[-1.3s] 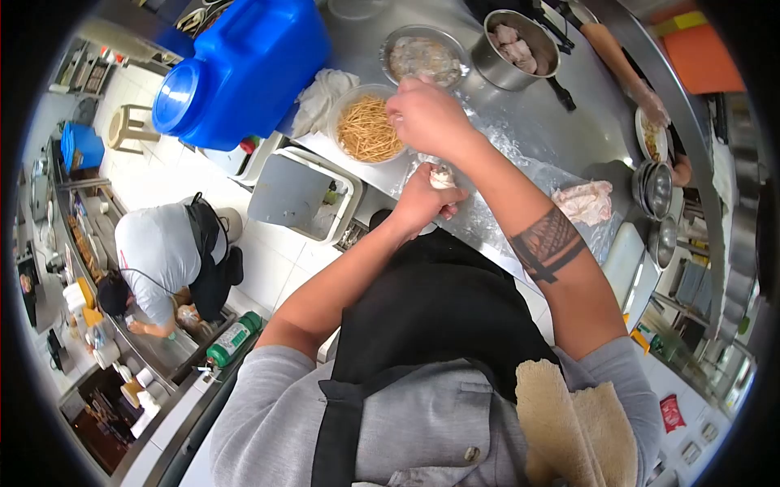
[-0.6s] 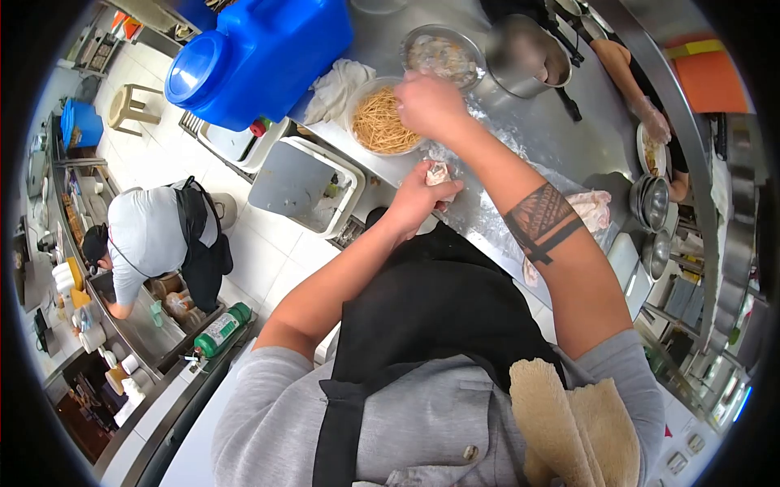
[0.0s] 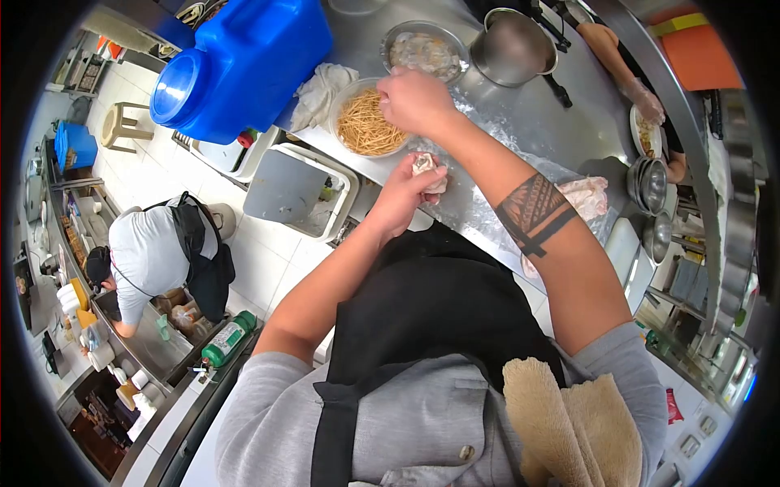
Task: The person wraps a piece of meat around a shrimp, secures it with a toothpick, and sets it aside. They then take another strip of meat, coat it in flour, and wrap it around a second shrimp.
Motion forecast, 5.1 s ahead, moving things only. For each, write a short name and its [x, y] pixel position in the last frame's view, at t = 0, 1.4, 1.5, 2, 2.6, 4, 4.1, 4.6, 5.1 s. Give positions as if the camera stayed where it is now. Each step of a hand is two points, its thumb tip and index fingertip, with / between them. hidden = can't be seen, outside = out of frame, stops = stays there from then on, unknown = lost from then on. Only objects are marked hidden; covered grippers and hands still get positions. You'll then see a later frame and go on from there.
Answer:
meat-wrapped shrimp roll: [427, 168] [457, 146] [456, 145] [473, 149] [481, 153] [508, 167] [509, 164] hidden hidden
wooden toothpick: hidden hidden [490, 154] [480, 172] [482, 168] hidden hidden hidden hidden
strip of raw meat: [528, 264] [528, 264] [528, 264] [528, 264] [528, 264] [528, 264] [528, 264] [528, 264] [549, 252]
left hand: [443, 172]/[437, 160] [443, 116]/[457, 125] [441, 115]/[454, 124] [461, 119]/[474, 127] [476, 127]/[496, 136] [508, 156]/[513, 143] [511, 154]/[513, 137] [472, 144]/[473, 138] [510, 237]/[512, 227]
right hand: [390, 97]/[387, 92] [502, 166]/[497, 153] [508, 171]/[499, 155] [488, 184]/[483, 175] [488, 169]/[484, 167] [510, 181]/[504, 177] [511, 178]/[505, 175] [548, 104]/[540, 101] [560, 246]/[565, 236]

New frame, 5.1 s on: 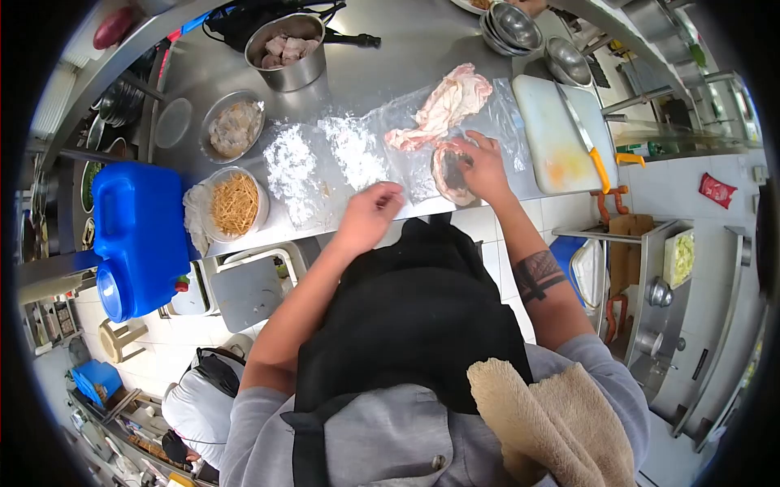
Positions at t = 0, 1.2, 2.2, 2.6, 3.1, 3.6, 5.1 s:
strip of raw meat: [441, 174] [359, 149] [322, 160] [314, 158] [315, 160] [313, 162] [321, 135]
left hand: [395, 194]/[393, 184] [350, 172]/[352, 167] [331, 203]/[333, 200] [335, 195]/[333, 210] [336, 199]/[335, 215] [337, 197]/[334, 217] [424, 130]/[421, 118]
right hand: [463, 156]/[458, 144] [356, 129]/[355, 129] [309, 111]/[309, 110] [306, 115]/[300, 93] [329, 166]/[308, 156] [306, 124]/[291, 114] [442, 121]/[444, 130]

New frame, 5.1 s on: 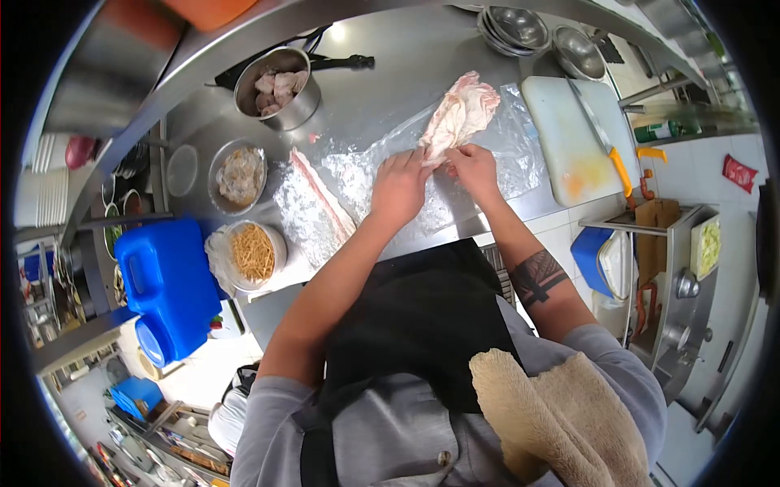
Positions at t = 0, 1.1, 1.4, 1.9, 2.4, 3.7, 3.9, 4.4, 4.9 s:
strip of raw meat: hidden hidden hidden hidden hidden [452, 136] [452, 143] [457, 151] [501, 155]
left hand: [428, 166]/[423, 152] [461, 145]/[455, 134] [451, 146]/[448, 136] [430, 138]/[430, 140] [431, 146]/[425, 135] [451, 145]/[454, 137] [444, 148]/[450, 137] [426, 134]/[434, 126] [411, 112]/[417, 106]
right hand: [447, 147]/[451, 155] [475, 131]/[468, 131] [471, 134]/[464, 132] [476, 138]/[467, 133] [482, 135]/[472, 130] [470, 136]/[466, 130] [472, 138]/[463, 135] [472, 133]/[460, 131] [569, 134]/[564, 127]

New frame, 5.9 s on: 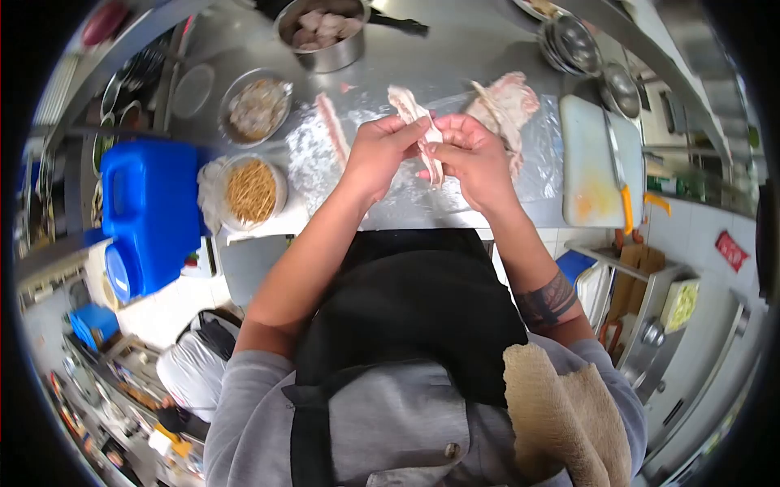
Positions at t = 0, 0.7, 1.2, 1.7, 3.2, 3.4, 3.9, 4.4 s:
strip of raw meat: [423, 128] [353, 153] [346, 154] [346, 160] [347, 156] [346, 153] [324, 148] [324, 148]
left hand: [423, 116]/[430, 122] [329, 116]/[330, 118] [319, 98]/[324, 92] [323, 93]/[321, 88] [339, 153]/[336, 126] [339, 148]/[327, 114] [341, 172]/[339, 157] [350, 216]/[347, 208]
right hand: [432, 141]/[432, 122] [368, 178]/[366, 176] [352, 197]/[358, 206] [365, 201]/[363, 196] [379, 211]/[359, 202] [376, 213]/[360, 206] [315, 166]/[309, 161] [261, 110]/[250, 103]

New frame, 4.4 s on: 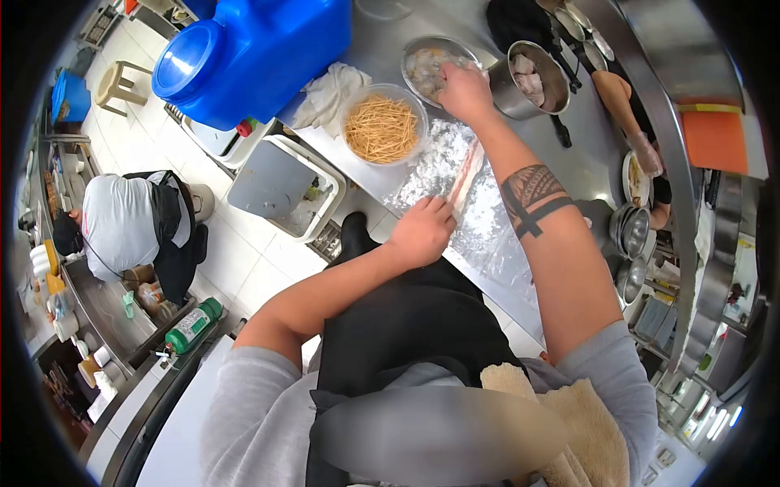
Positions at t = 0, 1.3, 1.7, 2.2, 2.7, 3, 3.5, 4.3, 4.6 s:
strip of raw meat: [463, 174] [463, 174] [473, 167] [475, 172] [473, 165] stops
strip of raw meat: [469, 174] [469, 174] [483, 169] [486, 175] [484, 170] [485, 169] [483, 168] stops
raw peeled shrimp: hidden hidden [460, 210] [467, 216] [464, 214] [468, 215] [474, 216] [474, 218] [473, 202]
left hand: [446, 229]/[446, 221] [444, 240]/[449, 234] [440, 232]/[458, 226] [450, 224]/[463, 219] [464, 201]/[467, 196] [456, 215]/[471, 204] [464, 208]/[467, 199] [456, 208]/[472, 199] [465, 194]/[464, 183]
right hand: [447, 84]/[442, 69] [470, 84]/[467, 77] [466, 207]/[464, 198] [473, 225]/[475, 218] [449, 237]/[455, 226] [451, 233]/[454, 223] [479, 205]/[481, 200] [468, 216]/[474, 203] [472, 200]/[476, 198]

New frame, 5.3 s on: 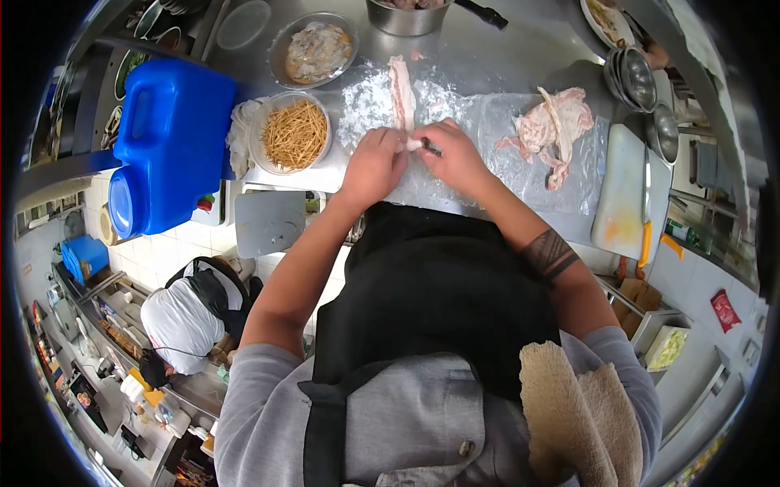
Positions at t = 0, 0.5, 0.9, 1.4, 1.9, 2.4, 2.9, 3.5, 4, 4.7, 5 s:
strip of raw meat: [399, 103] [401, 100] [401, 98] [401, 97] [402, 91] [404, 87] [408, 95] [412, 118] [415, 117] [414, 128] [396, 143]
strip of raw meat: [406, 102] [407, 99] [407, 97] [406, 95] [406, 89] [406, 85] [409, 93] [415, 118] [416, 117] [415, 128] [397, 143]
left hand: [402, 152]/[405, 136] [397, 127]/[391, 113] [404, 135]/[408, 116] [408, 108]/[391, 114] [401, 116]/[402, 95] [402, 87]/[400, 78] [405, 110]/[414, 87] [411, 117]/[404, 104] [413, 124]/[414, 101] [413, 112]/[422, 119] [402, 143]/[412, 135]
right hand: [421, 149]/[416, 133] [426, 117]/[431, 109] [423, 131]/[416, 115] [419, 114]/[419, 108] [424, 107]/[425, 96] [415, 81]/[416, 85] [418, 91]/[417, 92] [424, 108]/[425, 115] [420, 110]/[422, 109] [419, 118]/[411, 98] [411, 126]/[405, 109]

